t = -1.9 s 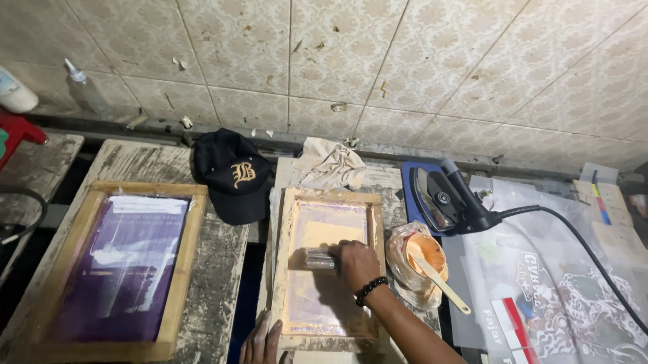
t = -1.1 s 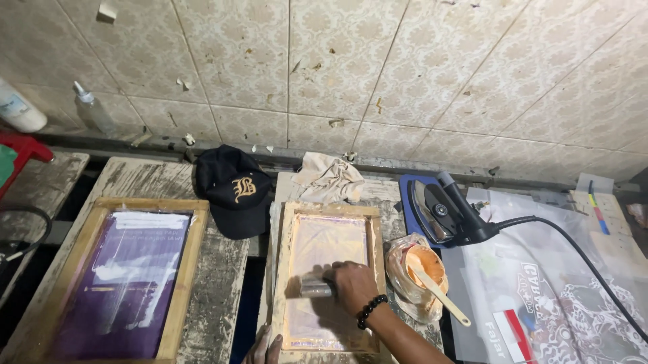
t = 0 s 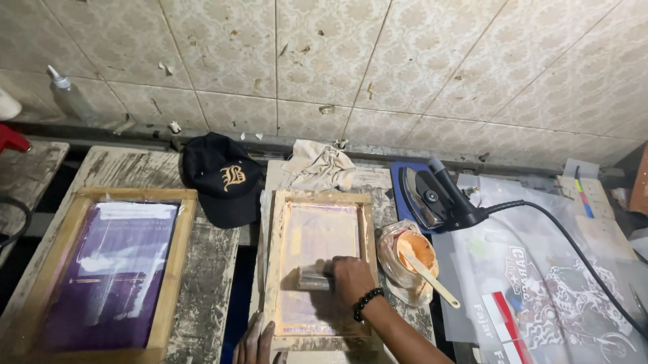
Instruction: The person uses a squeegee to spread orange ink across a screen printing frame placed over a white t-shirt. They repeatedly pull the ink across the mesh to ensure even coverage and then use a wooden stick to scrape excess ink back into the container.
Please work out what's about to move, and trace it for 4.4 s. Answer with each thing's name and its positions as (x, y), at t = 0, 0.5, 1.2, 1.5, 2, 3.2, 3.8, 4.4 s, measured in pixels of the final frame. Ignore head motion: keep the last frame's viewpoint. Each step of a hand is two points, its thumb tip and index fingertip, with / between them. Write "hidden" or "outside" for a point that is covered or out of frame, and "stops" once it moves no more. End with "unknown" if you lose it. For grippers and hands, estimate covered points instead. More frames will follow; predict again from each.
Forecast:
ink-stained squeegee: (318, 278) (316, 259) (300, 259) (310, 286) (313, 253) (320, 217) (302, 236) (302, 285)
right hand: (329, 267)/(331, 270) (331, 252)/(324, 251) (313, 254)/(313, 255) (323, 276)/(326, 277) (326, 252)/(320, 244) (340, 224)/(336, 226) (317, 232)/(318, 233) (312, 281)/(313, 281)

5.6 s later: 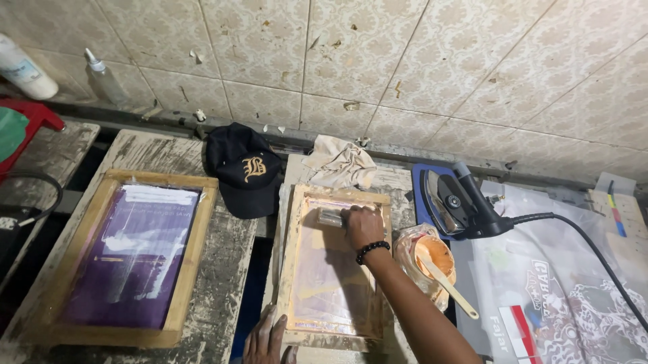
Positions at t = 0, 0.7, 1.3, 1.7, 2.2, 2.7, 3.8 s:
ink-stained squeegee: (334, 217) (320, 286) (366, 267) (353, 278) (339, 268) (340, 258) (342, 269)
flat wooden stick: (450, 288) (450, 288) (450, 288) (450, 288) (449, 283) (442, 327) (419, 324)
left hand: (295, 339)/(286, 314) (296, 344)/(285, 315) (341, 342)/(335, 322) (332, 279)/(311, 277) (320, 248)/(306, 239) (322, 238)/(310, 226) (323, 243)/(313, 228)
right hand: (353, 220)/(348, 225) (336, 279)/(336, 282) (372, 268)/(375, 263) (342, 325)/(340, 312) (453, 292)/(459, 288) (469, 337)/(456, 338) (449, 334)/(438, 329)

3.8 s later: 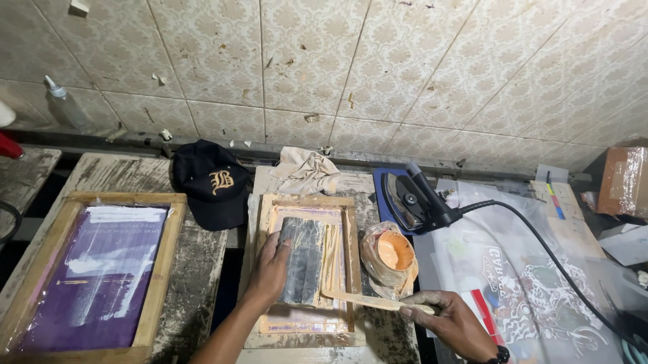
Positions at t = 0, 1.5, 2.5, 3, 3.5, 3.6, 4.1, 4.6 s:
ink-stained squeegee: (307, 263) (275, 313) (274, 309) (285, 293) (291, 291) (291, 293) (293, 301) (288, 311)
flat wooden stick: (377, 302) (327, 249) (346, 260) (354, 298) (351, 316) (351, 315) (355, 295) (354, 280)
left hand: (287, 239)/(278, 228) (249, 293)/(243, 284) (247, 290)/(239, 283) (271, 282)/(270, 280) (279, 279)/(277, 274) (277, 281)/(279, 275) (272, 289)/(278, 281) (271, 299)/(270, 277)
right hand: (405, 309)/(396, 307) (352, 262)/(340, 267) (362, 291)/(355, 286) (383, 324)/(374, 316) (381, 340)/(375, 333) (381, 338)/(376, 329) (385, 320)/(376, 310) (382, 308)/(376, 296)

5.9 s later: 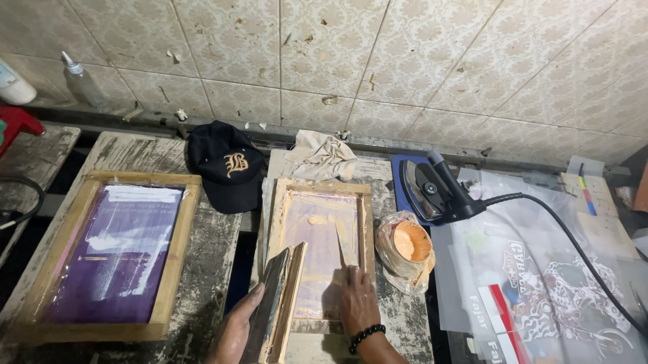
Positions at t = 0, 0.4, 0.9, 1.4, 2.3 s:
ink-stained squeegee: (277, 305) (285, 300) (339, 279) (366, 264) (310, 211)
flat wooden stick: (342, 257) (431, 272) (425, 267) stops
left hand: (250, 299)/(261, 285) (259, 287)/(263, 280) (318, 281)/(335, 274) (366, 302)/(374, 289) (268, 314)/(266, 293)
right hand: (357, 297)/(349, 275) (445, 298)/(443, 276) (405, 316)/(400, 275) (365, 280)/(369, 285) (311, 199)/(323, 179)

